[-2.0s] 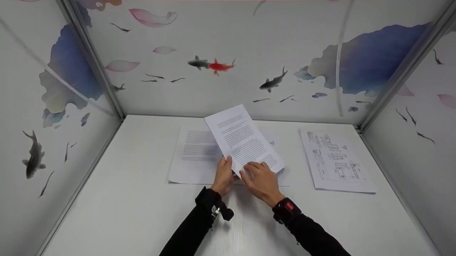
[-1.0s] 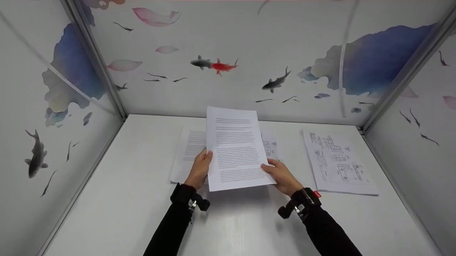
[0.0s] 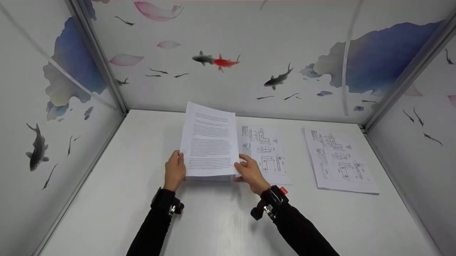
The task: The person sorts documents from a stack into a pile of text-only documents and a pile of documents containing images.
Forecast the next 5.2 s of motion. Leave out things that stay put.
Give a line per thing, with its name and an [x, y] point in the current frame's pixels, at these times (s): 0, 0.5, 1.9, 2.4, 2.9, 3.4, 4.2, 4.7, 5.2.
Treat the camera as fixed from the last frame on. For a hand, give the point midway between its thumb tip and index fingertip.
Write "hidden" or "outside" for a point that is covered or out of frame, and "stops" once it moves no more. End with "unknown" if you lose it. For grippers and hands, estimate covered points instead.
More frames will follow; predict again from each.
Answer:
printed text sheet: [210, 142] [206, 146] [204, 152] stops
left hand: [188, 154] [183, 156] [183, 161] [181, 166] [180, 164] [196, 158] [219, 161] stops
right hand: [238, 159] [232, 168] [229, 172] [228, 172] [231, 173] [256, 165] [320, 168] [321, 174] [321, 174]

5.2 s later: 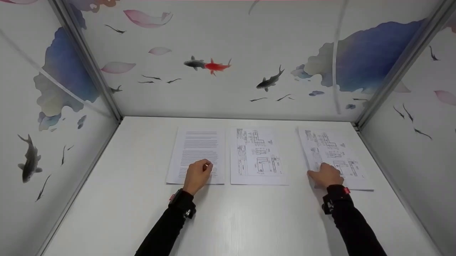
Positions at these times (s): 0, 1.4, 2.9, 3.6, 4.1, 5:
technical drawing sheet: [333, 157] [328, 157] [301, 145] [243, 142] [236, 141] [240, 151]
left hand: [217, 166] [218, 167] [237, 171] [246, 152] [236, 152] [228, 153]
right hand: [316, 173] [312, 171] [300, 160] [252, 165] [242, 169] [269, 162]

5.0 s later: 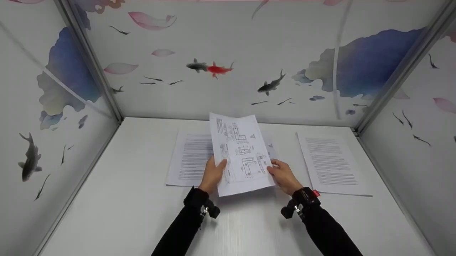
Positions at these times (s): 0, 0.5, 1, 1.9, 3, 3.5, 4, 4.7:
technical drawing sheet: [241, 154] [255, 153] [260, 156] stops
left hand: [229, 156] [235, 169] [236, 172] [235, 174] [236, 178] [241, 175] [250, 174] [252, 177]
right hand: [269, 165] [280, 166] [285, 166] [285, 167] [285, 171] [310, 167] [318, 174] [316, 175]

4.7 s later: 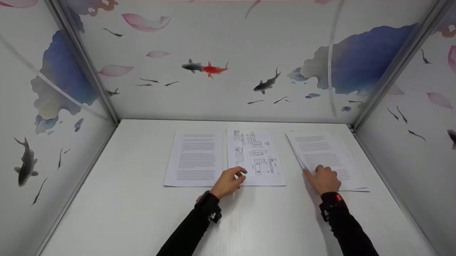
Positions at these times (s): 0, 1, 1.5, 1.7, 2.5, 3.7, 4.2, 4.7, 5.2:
printed text sheet: [324, 159] [310, 149] [275, 144] [259, 143] [234, 142] [216, 153] [197, 153] [197, 157] [197, 157]
left hand: [249, 176] [250, 176] [251, 171] [247, 164] [225, 157] [197, 171] [175, 164] [175, 164] [176, 169]
right hand: [313, 172] [303, 163] [274, 164] [263, 166] [235, 169] [239, 162] [223, 173] [224, 176] [224, 177]

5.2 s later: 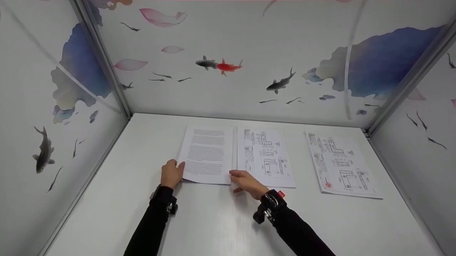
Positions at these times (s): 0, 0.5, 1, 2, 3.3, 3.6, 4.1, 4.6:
left hand: [186, 165] [184, 169] [185, 170] [209, 165] [218, 167] stops
right hand: [233, 175] [232, 174] [237, 171] [311, 165] [334, 173] [332, 170] [320, 172] [321, 175]

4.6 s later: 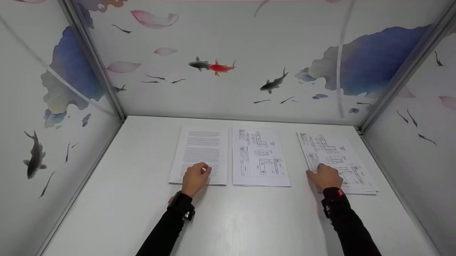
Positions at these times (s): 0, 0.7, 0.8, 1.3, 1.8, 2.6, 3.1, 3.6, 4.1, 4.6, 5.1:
technical drawing sheet with red stamp: [336, 161] [337, 159] [337, 159] [309, 148] [275, 140] [237, 140] [239, 149] [241, 151] [246, 149] [259, 149] [262, 155]
left hand: [214, 169] [215, 170] [216, 170] [231, 172] [247, 167] [234, 155] [227, 153] [227, 149] [230, 154] [239, 170] [241, 174]
right hand: [315, 173] [322, 167] [321, 166] [301, 163] [272, 161] [239, 174] [270, 150] [267, 150] [272, 152] [284, 152] [288, 155]

